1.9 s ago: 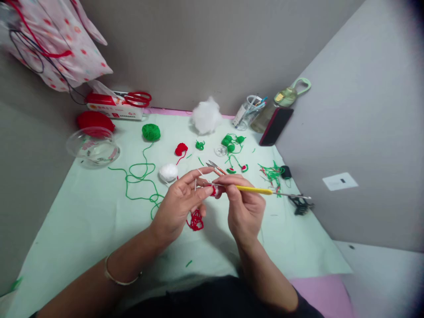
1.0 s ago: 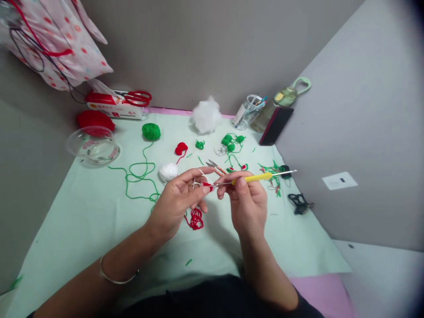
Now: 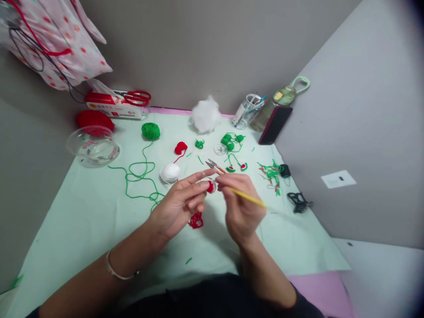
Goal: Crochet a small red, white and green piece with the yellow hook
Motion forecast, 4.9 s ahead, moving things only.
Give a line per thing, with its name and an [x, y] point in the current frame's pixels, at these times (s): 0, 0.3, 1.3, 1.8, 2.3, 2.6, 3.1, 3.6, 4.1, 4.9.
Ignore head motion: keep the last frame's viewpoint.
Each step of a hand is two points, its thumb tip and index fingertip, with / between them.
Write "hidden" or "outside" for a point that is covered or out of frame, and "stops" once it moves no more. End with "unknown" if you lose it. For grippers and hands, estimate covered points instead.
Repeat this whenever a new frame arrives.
yellow crochet hook: [249, 198] [247, 185] [260, 182] [263, 184] [252, 174] [248, 210] [258, 185] [263, 183] [253, 175] [261, 207]
right hand: [224, 185]/[217, 180] [228, 178]/[219, 178] [238, 179]/[225, 179] [237, 179]/[225, 177] [240, 174]/[228, 180] [221, 197]/[212, 190] [236, 180]/[223, 181] [237, 180]/[225, 178] [240, 174]/[228, 179] [231, 195]/[220, 189]

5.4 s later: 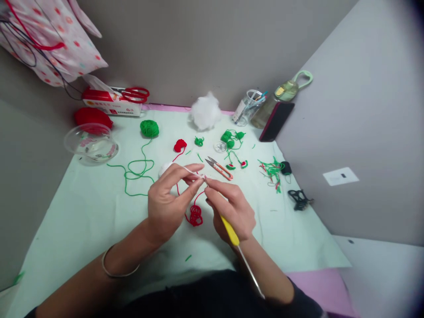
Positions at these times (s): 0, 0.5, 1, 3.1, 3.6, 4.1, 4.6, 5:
yellow crochet hook: [230, 231] [262, 184] [259, 180] [252, 176] [215, 181] [221, 178] [223, 181] [238, 183]
small red and white crochet piece: [203, 180] [206, 184] [208, 190] [239, 190] [198, 201] [210, 199] [208, 203] [215, 197]
white yarn strand: [188, 170] [195, 166] [200, 170] [194, 193] hidden hidden hidden hidden
left hand: [203, 181]/[205, 169] [208, 177]/[208, 161] [213, 184]/[217, 165] [133, 155]/[130, 159] [199, 173]/[193, 178] [188, 161]/[194, 165] [202, 175]/[209, 174] [201, 171]/[200, 164]
right hand: [209, 198]/[202, 190] [238, 180]/[227, 180] [239, 178]/[227, 180] [240, 179]/[237, 179] [196, 189]/[193, 182] [205, 183]/[205, 185] [202, 190]/[203, 191] [217, 186]/[213, 183]

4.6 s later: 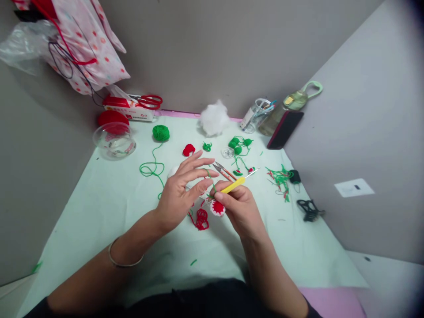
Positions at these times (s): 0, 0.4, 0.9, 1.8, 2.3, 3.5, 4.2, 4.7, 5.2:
yellow crochet hook: [233, 185] [249, 188] [236, 221] [263, 187] [266, 189] [254, 232] [254, 181] [254, 180] [249, 186]
small red and white crochet piece: [218, 207] [225, 201] [214, 195] [217, 195] [217, 195] [222, 190] [230, 193] [225, 194] [215, 205]
left hand: [212, 179]/[219, 178] [212, 176]/[211, 169] [220, 186]/[218, 167] [223, 188]/[224, 167] [222, 186]/[223, 170] [227, 192]/[223, 175] [227, 193]/[223, 169] [214, 185]/[229, 175] [214, 182]/[226, 180]
right hand: [213, 194]/[213, 194] [227, 190]/[224, 187] [220, 196]/[216, 185] [241, 185]/[231, 186] [246, 184]/[236, 183] [228, 203]/[219, 197] [243, 179]/[235, 182] [244, 182]/[236, 184] [235, 189]/[226, 192]

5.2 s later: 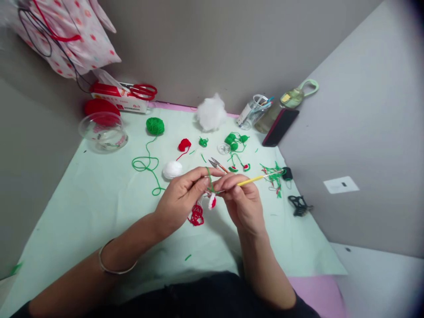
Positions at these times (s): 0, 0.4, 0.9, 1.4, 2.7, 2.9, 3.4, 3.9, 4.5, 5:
yellow crochet hook: [248, 182] [242, 184] [237, 183] [251, 197] [262, 202] [268, 189] [257, 189] [263, 180] [260, 178] [263, 210]
small red and white crochet piece: [212, 201] [204, 198] [211, 194] [220, 188] [216, 190] [213, 189] [214, 191] [208, 187] [215, 190] [215, 189]
left hand: [212, 178]/[224, 176] [206, 177]/[221, 178] [202, 173]/[211, 171] [209, 176]/[213, 168] [218, 179]/[217, 166] [216, 182]/[214, 165] [220, 184]/[219, 164] [216, 180]/[218, 171] [221, 186]/[223, 169] [217, 186]/[220, 171]
right hand: [233, 186]/[224, 188] [224, 188]/[216, 191] [217, 184]/[208, 189] [226, 185]/[221, 180] [236, 191]/[229, 184] [247, 183]/[238, 180] [230, 184]/[223, 180] [246, 178]/[238, 178] [248, 176]/[236, 180] [237, 198]/[227, 192]

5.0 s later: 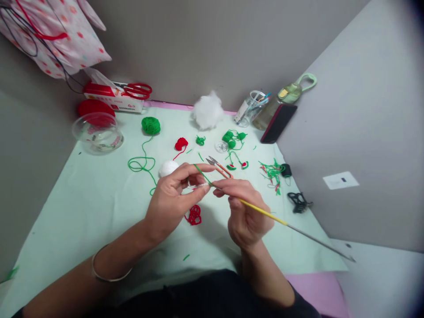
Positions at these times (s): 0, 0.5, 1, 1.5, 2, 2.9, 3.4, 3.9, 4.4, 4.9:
yellow crochet hook: [257, 209] [265, 183] [264, 200] [253, 224] [243, 230] [267, 193] [254, 178] [269, 189] stops
left hand: [211, 185]/[214, 170] [214, 186]/[215, 161] [209, 184]/[216, 175] [211, 180]/[215, 170] [217, 187]/[220, 169] [212, 180]/[216, 167] [218, 191]/[219, 169] [214, 188]/[218, 171] [216, 184]/[218, 166] [214, 184]/[214, 167]
right hand: [231, 197]/[221, 191] [244, 181]/[233, 182] [235, 191]/[222, 187] [226, 200]/[219, 189] [224, 197]/[216, 190] [234, 184]/[226, 178] [239, 177]/[228, 179] [245, 187]/[231, 185] unknown

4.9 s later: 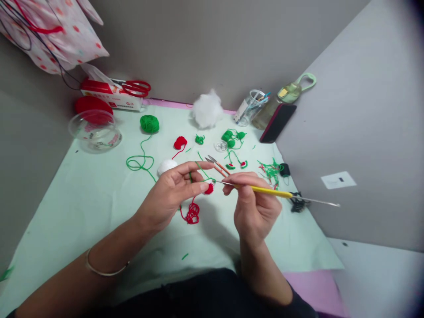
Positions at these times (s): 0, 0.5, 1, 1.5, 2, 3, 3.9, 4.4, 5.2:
yellow crochet hook: [269, 192] [253, 192] [250, 188] [260, 177] [253, 214] [259, 183] [237, 218] [253, 195] [260, 179]
right hand: [242, 183]/[230, 181] [223, 186]/[215, 181] [230, 182]/[220, 179] [247, 175]/[234, 179] [220, 197]/[211, 189] [238, 179]/[225, 177] [216, 196]/[207, 186] [228, 184]/[218, 181] [241, 176]/[231, 175]

